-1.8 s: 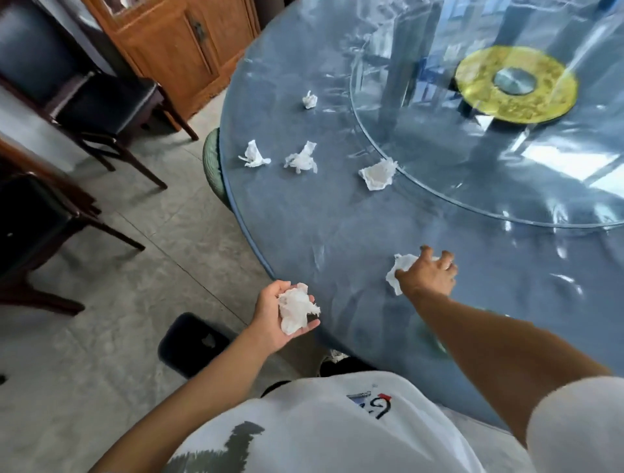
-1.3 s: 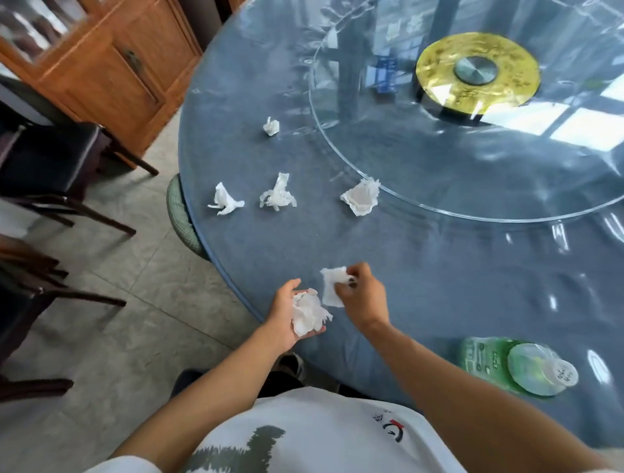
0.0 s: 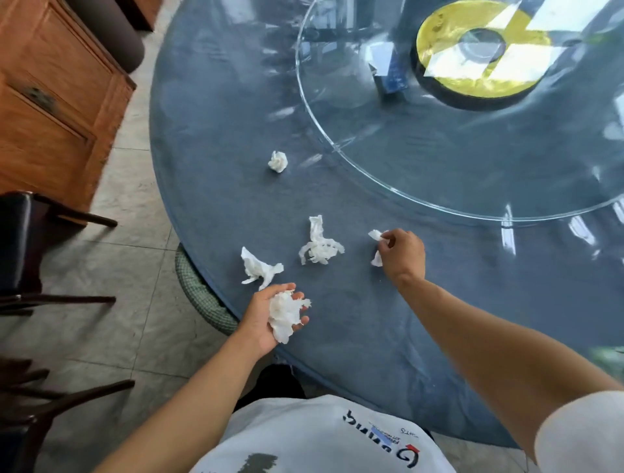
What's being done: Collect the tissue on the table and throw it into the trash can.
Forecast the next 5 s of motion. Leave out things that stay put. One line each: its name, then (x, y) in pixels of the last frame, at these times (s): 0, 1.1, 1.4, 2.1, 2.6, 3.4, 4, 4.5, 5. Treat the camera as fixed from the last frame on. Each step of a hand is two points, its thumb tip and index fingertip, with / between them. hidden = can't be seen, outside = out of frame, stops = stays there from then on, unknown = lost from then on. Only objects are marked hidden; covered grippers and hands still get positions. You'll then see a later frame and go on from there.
bunch of crumpled white tissues: (286, 314) (239, 295) (245, 293) (220, 298) (205, 284) (221, 241) (223, 241) (223, 261) (234, 320)
ragged twisted white tissue: (320, 245) (312, 242) (269, 251) hidden hidden hidden hidden hidden hidden
pointed twisted white tissue: (260, 269) (260, 269) (260, 269) (260, 269) (224, 258) hidden hidden hidden hidden
small white tissue ball: (278, 162) (278, 162) (278, 162) (278, 162) (278, 162) (278, 162) (248, 175) hidden hidden
left hand: (293, 289)/(297, 288) (218, 272)/(225, 272) (215, 276)/(229, 270) (172, 297)/(174, 290) (158, 276)/(164, 272) (181, 195)/(182, 196) (182, 194)/(187, 201) (182, 238)/(200, 244) (217, 344)/(220, 336)
right hand: (387, 242)/(383, 238) (316, 259)/(317, 240) (275, 258)/(273, 254) (249, 275)/(258, 256) (225, 262)/(226, 266) (252, 179)/(258, 169) (241, 181)/(252, 169) (171, 258)/(188, 236) (209, 337)/(238, 324)

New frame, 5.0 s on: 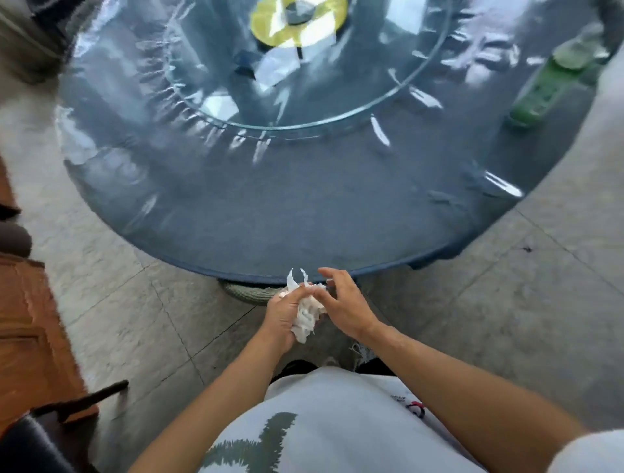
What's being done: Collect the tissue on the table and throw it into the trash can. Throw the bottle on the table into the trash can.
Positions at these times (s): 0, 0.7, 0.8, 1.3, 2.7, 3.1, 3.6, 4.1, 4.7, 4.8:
bunch of crumpled white tissues: (305, 311) (367, 365) (372, 377) (403, 404) (402, 389) stops
left hand: (319, 292)/(314, 289) (392, 386)/(387, 384) (400, 399)/(396, 399) (456, 437)/(448, 434) (444, 423)/(434, 394) (452, 432)/(434, 395) (444, 455)/(414, 402) (383, 358)/(358, 314) (364, 232)/(343, 196) (381, 217)/(361, 182)
right hand: (311, 287)/(318, 270) (426, 415)/(452, 392) (439, 430)/(467, 408) (501, 459)/(521, 448) (460, 425)/(473, 406) (479, 441)/(497, 415) (486, 458)/(504, 420) (419, 359)/(443, 327) (396, 224)/(425, 197) (421, 209)/(451, 184)

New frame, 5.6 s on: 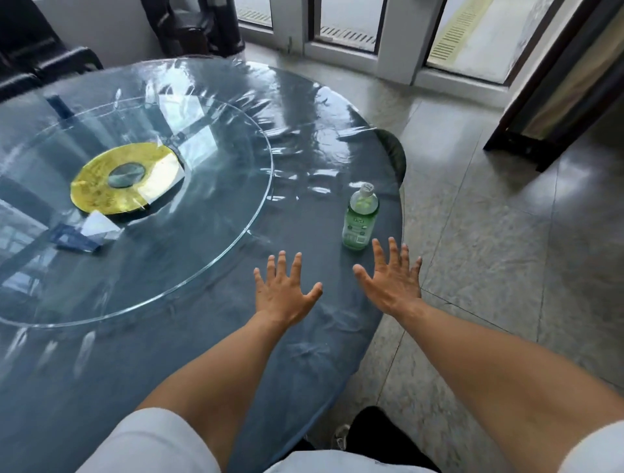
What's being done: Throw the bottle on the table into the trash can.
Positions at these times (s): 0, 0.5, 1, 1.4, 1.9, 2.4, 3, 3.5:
plastic bottle with green label: (360, 218) (360, 218) (349, 214) (305, 271) outside outside outside outside
left hand: (319, 281)/(295, 250) (359, 220)/(327, 206) (362, 210)/(325, 206) (322, 268)/(282, 282) outside outside outside outside
right hand: (358, 264)/(379, 239) (364, 233)/(386, 201) (354, 234)/(362, 197) (325, 300)/(310, 241) outside outside outside outside

